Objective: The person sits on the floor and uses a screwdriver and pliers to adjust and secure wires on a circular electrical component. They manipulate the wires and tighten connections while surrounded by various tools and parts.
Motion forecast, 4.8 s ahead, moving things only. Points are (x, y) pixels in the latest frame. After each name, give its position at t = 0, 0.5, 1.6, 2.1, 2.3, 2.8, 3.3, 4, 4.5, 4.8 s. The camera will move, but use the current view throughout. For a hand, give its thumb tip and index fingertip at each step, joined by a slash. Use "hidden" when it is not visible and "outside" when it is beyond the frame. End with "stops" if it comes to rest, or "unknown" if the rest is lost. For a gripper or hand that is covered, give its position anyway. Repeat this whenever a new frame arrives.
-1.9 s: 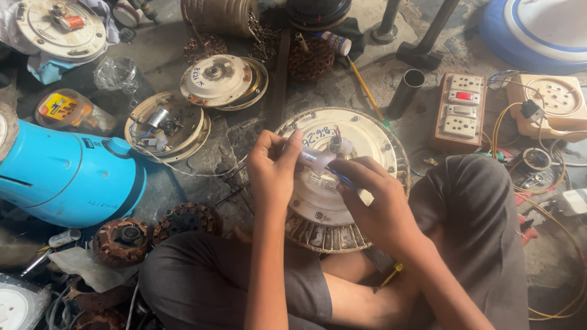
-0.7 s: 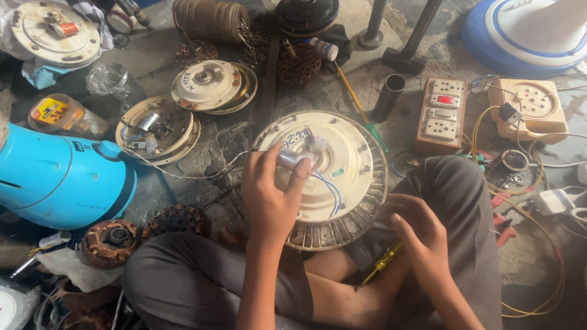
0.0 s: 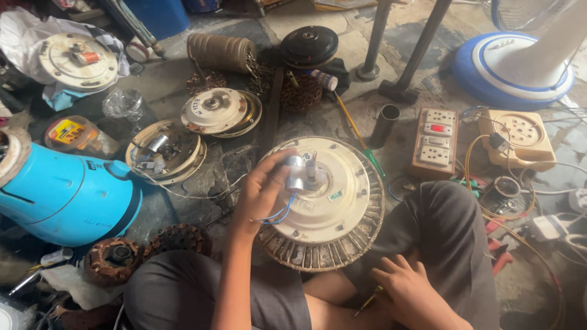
silver capacitor with blue wires: (294, 173) (284, 178) (304, 190) (310, 190) (308, 193) (305, 191) (302, 195) (222, 159) (249, 184) (249, 184)
small yellow screwdriver: (372, 297) (380, 272) (374, 256) (364, 209) (350, 204) (333, 202) (322, 209) (333, 218) (324, 213) (325, 212)
left hand: (287, 170)/(294, 154) (287, 206)/(280, 160) (324, 175)/(317, 163) (316, 167)/(309, 164) (315, 169)/(308, 165) (313, 166)/(308, 169) (309, 168)/(306, 174) (205, 134)/(218, 141) (319, 164)/(332, 159) (316, 144)/(336, 166)
right hand: (386, 301)/(372, 278) (377, 282)/(374, 267) (380, 272)/(376, 255) (358, 221)/(355, 199) (341, 215)/(338, 193) (330, 224)/(334, 201) (315, 229)/(321, 206) (329, 233)/(332, 209) (320, 229)/(322, 202) (320, 228)/(323, 202)

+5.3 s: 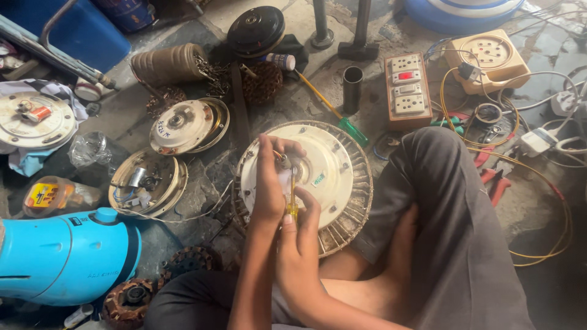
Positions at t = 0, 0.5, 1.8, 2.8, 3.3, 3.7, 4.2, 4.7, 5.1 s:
small yellow screwdriver: (293, 206) (297, 205) (336, 200) (362, 178) (332, 192) (328, 194) (324, 194) (313, 199) (306, 214)
cream ceiling fan motor with green sticker: (296, 179) (292, 180) (298, 184) (302, 168) (301, 182) stops
left hand: (257, 137)/(279, 151) (253, 152)/(278, 153) (311, 177)/(287, 163) (297, 145)/(312, 132) (254, 140)/(303, 149) (255, 141)/(302, 150) (254, 140)/(300, 149) (253, 141)/(296, 155) (258, 141)/(290, 158)
right hand: (289, 216)/(294, 190) (295, 216)/(298, 192) (332, 206)/(333, 191) (365, 188)/(361, 175) (332, 202)/(327, 184) (325, 203)/(321, 185) (323, 203)/(318, 184) (324, 205)/(309, 190) (311, 219)/(295, 227)

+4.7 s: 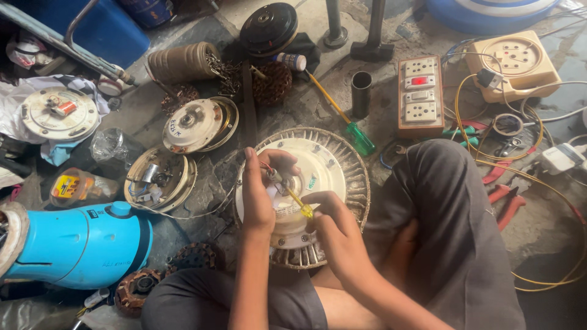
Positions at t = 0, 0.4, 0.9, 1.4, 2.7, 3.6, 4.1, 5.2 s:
small yellow screwdriver: (305, 208) (294, 225) (325, 205) (310, 201) (290, 227) (311, 199) (316, 185) (308, 192)
cream ceiling fan motor with green sticker: (291, 192) (290, 191) (292, 191) (293, 187) (289, 190) (295, 184) stops
left hand: (244, 150)/(290, 163) (249, 150)/(282, 166) (248, 145)/(285, 169) (245, 142)/(291, 168) (255, 146)/(279, 173) (260, 146)/(300, 167) (260, 146)/(299, 167) (253, 144)/(293, 170)
right hand: (314, 216)/(302, 199) (298, 231)/(284, 236) (330, 217)/(321, 203) (316, 209)/(300, 195) (283, 237)/(274, 228) (321, 204)/(308, 196) (326, 183)/(310, 186) (316, 194)/(299, 182)

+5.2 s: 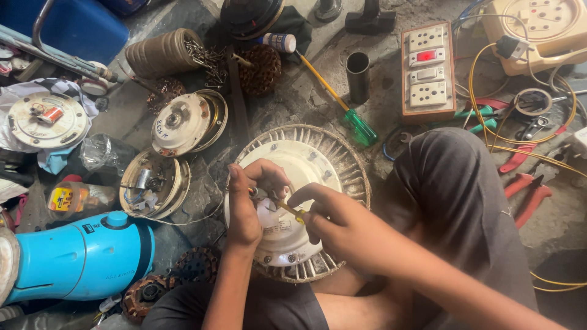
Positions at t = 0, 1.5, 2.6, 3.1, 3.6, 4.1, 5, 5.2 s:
small yellow screwdriver: (299, 215) (304, 211) (280, 223) (300, 233) (304, 224) (291, 235) (333, 232) (343, 208)
left hand: (227, 168)/(282, 186) (220, 172)/(287, 182) (245, 172)/(286, 174) (229, 184)/(294, 171) (228, 179)/(295, 175) (227, 172)/(294, 176) (232, 193)/(291, 169) (207, 201)/(264, 152)
right hand: (308, 220)/(289, 203) (320, 217)/(290, 204) (281, 234)/(283, 208) (303, 244)/(292, 222) (308, 230)/(288, 218) (294, 245)/(285, 222) (332, 239)/(327, 214) (332, 218)/(336, 194)

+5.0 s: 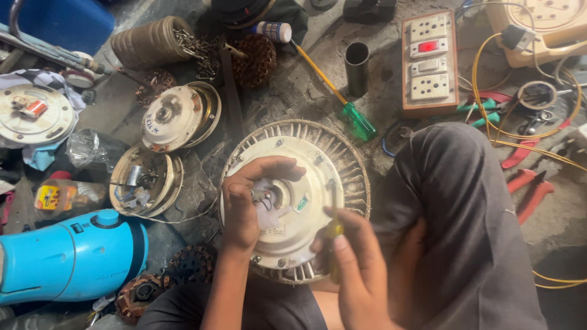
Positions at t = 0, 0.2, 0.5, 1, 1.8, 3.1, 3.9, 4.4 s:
small yellow screwdriver: (335, 231) (346, 206) (376, 171) (359, 175) (357, 176) (356, 173) (357, 172) (286, 222)
cream ceiling fan motor with green sticker: (283, 201) (282, 197) (280, 206) (280, 202) (276, 207) (276, 205) (278, 204) (275, 216)
left hand: (231, 193)/(291, 166) (204, 201)/(263, 148) (283, 226)/(245, 191) (271, 213)/(252, 185) (267, 218)/(249, 191) (267, 217)/(250, 187) (270, 215)/(250, 187) (246, 196)/(248, 184)
right hand: (334, 238)/(329, 212) (335, 217)/(338, 192) (359, 183)/(362, 163) (353, 192)/(354, 171) (352, 191)/(351, 171) (353, 189)/(352, 169) (354, 190)/(355, 169) (288, 206)/(275, 199)

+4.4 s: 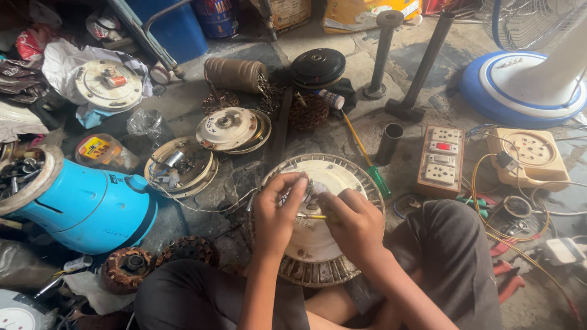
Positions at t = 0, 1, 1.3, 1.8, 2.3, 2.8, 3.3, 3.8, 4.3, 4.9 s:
small yellow screwdriver: (321, 217) (359, 229) (332, 224) (324, 222) (331, 206) (331, 203) (341, 192) (395, 249) (392, 292) (404, 307)
left hand: (303, 184)/(304, 179) (305, 177)/(306, 176) (308, 178)/(303, 181) (306, 178)/(305, 177) (308, 181)/(303, 179) (305, 175)/(302, 176) (307, 180)/(306, 178) (293, 177)/(307, 180) (318, 200)/(305, 178) (299, 199)/(283, 181)
right hand: (325, 207)/(322, 195) (345, 211)/(348, 204) (332, 216)/(330, 198) (327, 223)/(324, 200) (325, 207)/(333, 199) (321, 201)/(330, 198) (325, 198)/(331, 199) (386, 258)/(393, 251) (402, 307)/(403, 292) (468, 273)/(475, 266)

